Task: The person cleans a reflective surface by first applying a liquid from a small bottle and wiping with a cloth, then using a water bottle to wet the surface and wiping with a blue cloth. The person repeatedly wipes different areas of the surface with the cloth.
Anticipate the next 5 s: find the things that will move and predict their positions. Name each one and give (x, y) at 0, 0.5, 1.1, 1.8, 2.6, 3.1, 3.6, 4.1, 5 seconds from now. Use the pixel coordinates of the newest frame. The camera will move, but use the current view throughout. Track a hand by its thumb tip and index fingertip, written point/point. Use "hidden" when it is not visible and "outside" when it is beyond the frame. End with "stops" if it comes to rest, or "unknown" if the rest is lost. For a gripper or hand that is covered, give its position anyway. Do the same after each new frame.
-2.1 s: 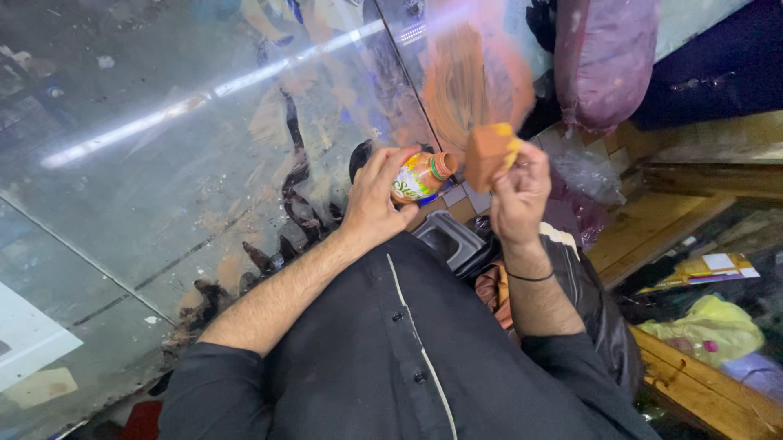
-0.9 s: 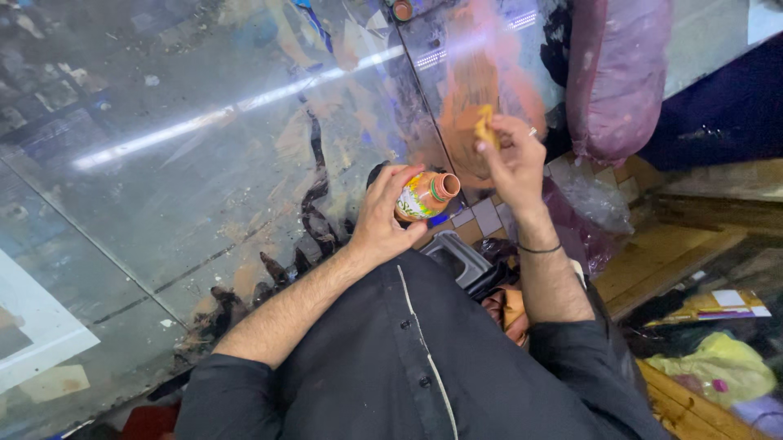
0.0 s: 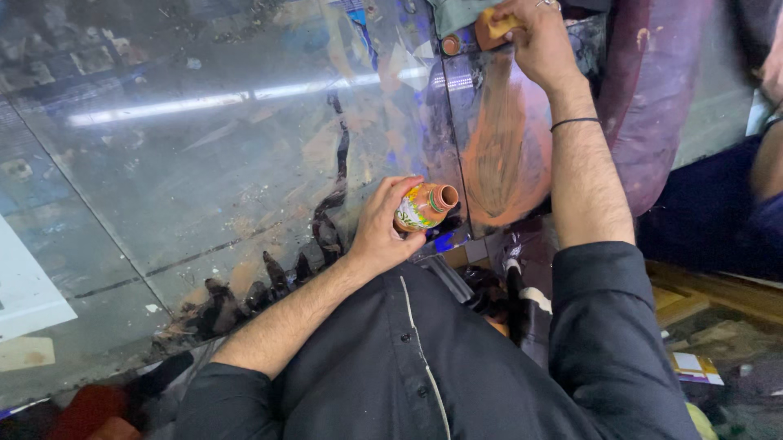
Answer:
small juice bottle of orange liquid: (423, 205) (419, 204) (414, 203) (431, 214) (438, 249) (429, 259) (435, 257) (444, 242) (458, 202)
green bottle cap: (451, 45) (451, 45) (461, 50) (478, 216) (481, 256) (474, 265) (469, 250) (477, 234) (506, 192)
left hand: (418, 231)/(419, 179) (416, 230)/(414, 178) (413, 229)/(407, 176) (418, 241)/(432, 189) (423, 271)/(451, 224) (418, 289)/(445, 241) (426, 281)/(452, 231) (434, 269)/(453, 213) (453, 234)/(471, 174)
right hand: (519, 37)/(503, 20) (503, 53)/(502, 30) (456, 56)/(470, 44) (469, 224)/(484, 199) (474, 262)/(481, 237) (470, 267)/(470, 253) (462, 251)/(472, 242) (471, 233)/(482, 237) (487, 191)/(505, 190)

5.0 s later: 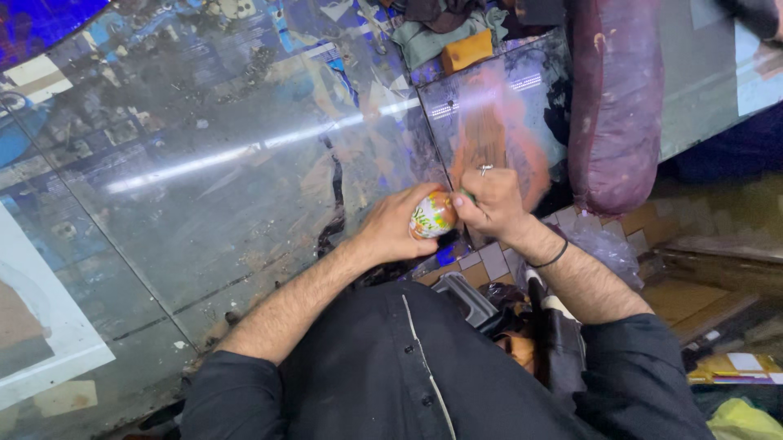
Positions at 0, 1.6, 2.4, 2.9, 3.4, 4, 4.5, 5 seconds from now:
dark brown rag: (434, 11) (624, 145) (533, 218) (622, 103) (680, 154) (406, 233) stops
stained green cloth with dark pad: (428, 42) (523, 116) (521, 126) (523, 111) (528, 122) (530, 132) (531, 128) (502, 173)
right hand: (452, 200)/(473, 197) (622, 157)/(654, 156) (556, 219)/(581, 215) (659, 103)/(702, 86) (709, 155)/(735, 127) (552, 147)/(565, 132) (551, 138)/(559, 131) (541, 150)/(546, 144)

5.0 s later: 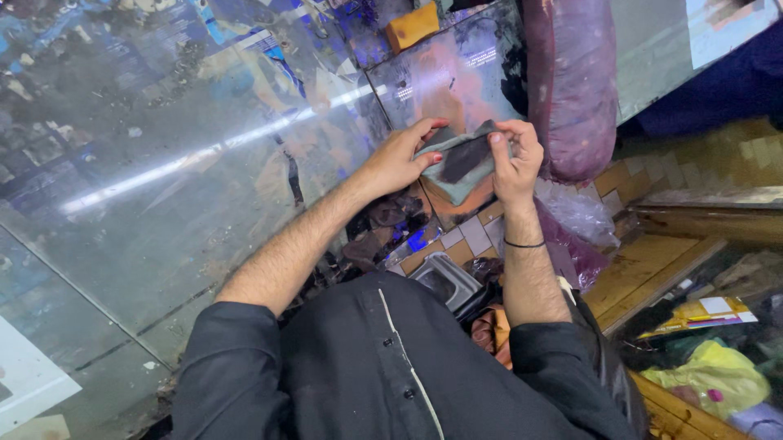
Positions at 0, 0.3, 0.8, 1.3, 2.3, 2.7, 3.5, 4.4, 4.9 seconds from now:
stained green cloth with dark pad: (459, 163) (446, 182) (430, 198) (410, 217) (397, 230) (397, 210) (380, 211) (367, 220) (343, 238)
left hand: (439, 158)/(444, 123) (429, 179)/(437, 147) (405, 190)/(410, 177) (391, 185)/(385, 185) (372, 214)/(369, 198) (368, 220)/(347, 181) (379, 256)/(343, 192) (352, 232)/(339, 209) (331, 243)/(324, 217)
right hand: (495, 134)/(499, 128) (490, 139)/(491, 133) (458, 188)/(454, 174) (439, 222)/(436, 195) (440, 202)/(441, 198) (426, 215)/(445, 184) (420, 219)/(424, 192) (409, 217)/(408, 209) (405, 225)/(399, 205)

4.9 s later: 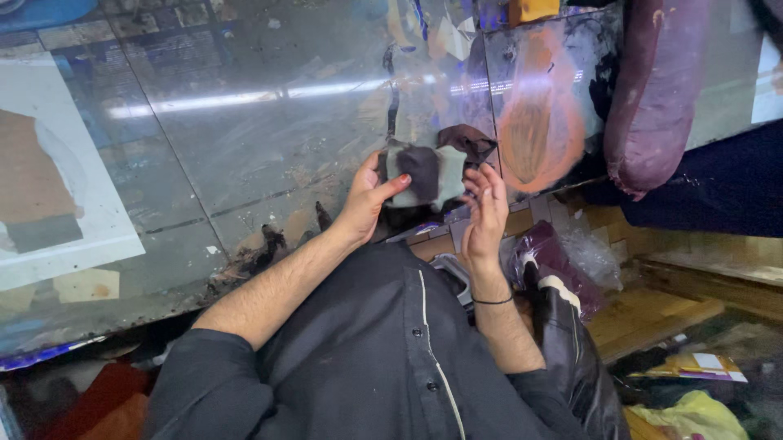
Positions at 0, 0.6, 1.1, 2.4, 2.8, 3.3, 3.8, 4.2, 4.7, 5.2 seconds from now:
stained green cloth with dark pad: (422, 175) (382, 121) (342, 130) (333, 133) (346, 126) (349, 123) (360, 122) (342, 134) (342, 140) (340, 121)
left hand: (406, 177)/(403, 152) (353, 149)/(352, 115) (302, 123)/(318, 111) (314, 166)/(315, 158) (327, 157)/(325, 137) (349, 166)/(352, 141) (345, 164)/(347, 144) (341, 108)/(345, 91) (358, 102)/(349, 94) (336, 158)/(336, 141)
right hand: (477, 185)/(472, 166) (415, 118)/(426, 87) (385, 165)/(365, 140) (374, 159)/(372, 151) (373, 152)/(374, 146) (382, 115)/(388, 105) (409, 93)/(414, 91) (374, 123)/(366, 106) (357, 143)/(357, 125) (360, 175)/(362, 163)

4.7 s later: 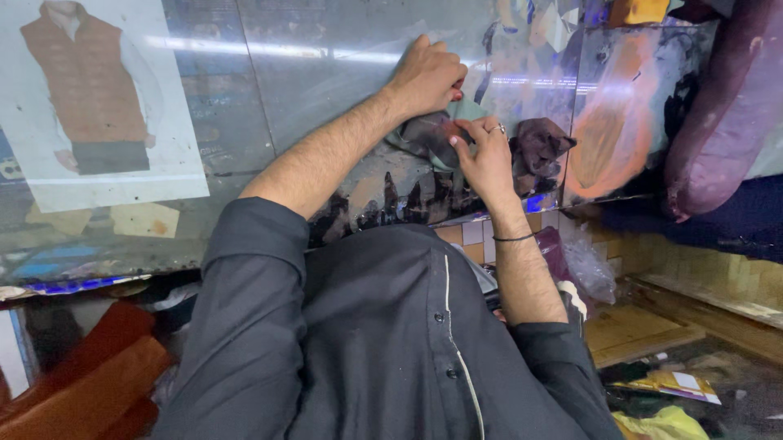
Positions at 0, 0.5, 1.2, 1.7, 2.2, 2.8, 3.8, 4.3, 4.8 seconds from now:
stained green cloth with dark pad: (434, 134) (447, 118) (443, 117) (439, 112) (431, 117) (440, 140) (444, 147) (457, 154) (500, 183)
left hand: (458, 100)/(453, 90) (432, 154)/(438, 137) (426, 147)/(432, 134) (417, 144)/(437, 128) (424, 146)/(439, 133) (426, 147)/(429, 132) (426, 158)/(440, 134) (464, 138)/(467, 133) (528, 177)/(529, 159)
right hand: (453, 142)/(459, 125) (449, 175)/(456, 164) (470, 149)/(472, 142) (466, 110)/(478, 86) (447, 126)/(452, 121) (449, 174)/(451, 150) (470, 164)/(474, 149) (506, 167)/(488, 154) (535, 179)/(533, 149)

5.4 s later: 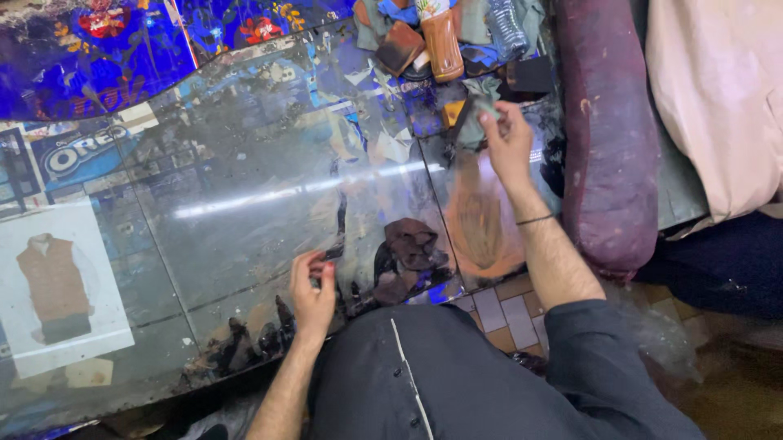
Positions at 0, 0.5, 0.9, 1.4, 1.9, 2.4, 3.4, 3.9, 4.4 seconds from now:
dark brown rag: (411, 247) (411, 247) (411, 247) (411, 247) (411, 247) (416, 233) (510, 222) (511, 228) (506, 223)
stained green cloth with dark pad: (477, 112) (512, 22) (500, 11) (490, 14) (485, 21) hidden hidden hidden hidden
clear plastic water bottle: (507, 24) (507, 24) (507, 24) (507, 24) (507, 24) (507, 24) (507, 24) outside hidden
left hand: (329, 266)/(321, 255) (314, 284)/(292, 278) (320, 284)/(299, 278) (318, 286)/(298, 280) (317, 283)/(297, 279) (311, 286)/(291, 281) (539, 26)/(541, 19) outside unknown
right hand: (483, 118)/(488, 109) (509, 9)/outside (500, 0)/outside (495, 4)/outside outside (404, 267)/(398, 235) (515, 224)/(530, 201) (522, 223)/(528, 199) (509, 223)/(517, 201)

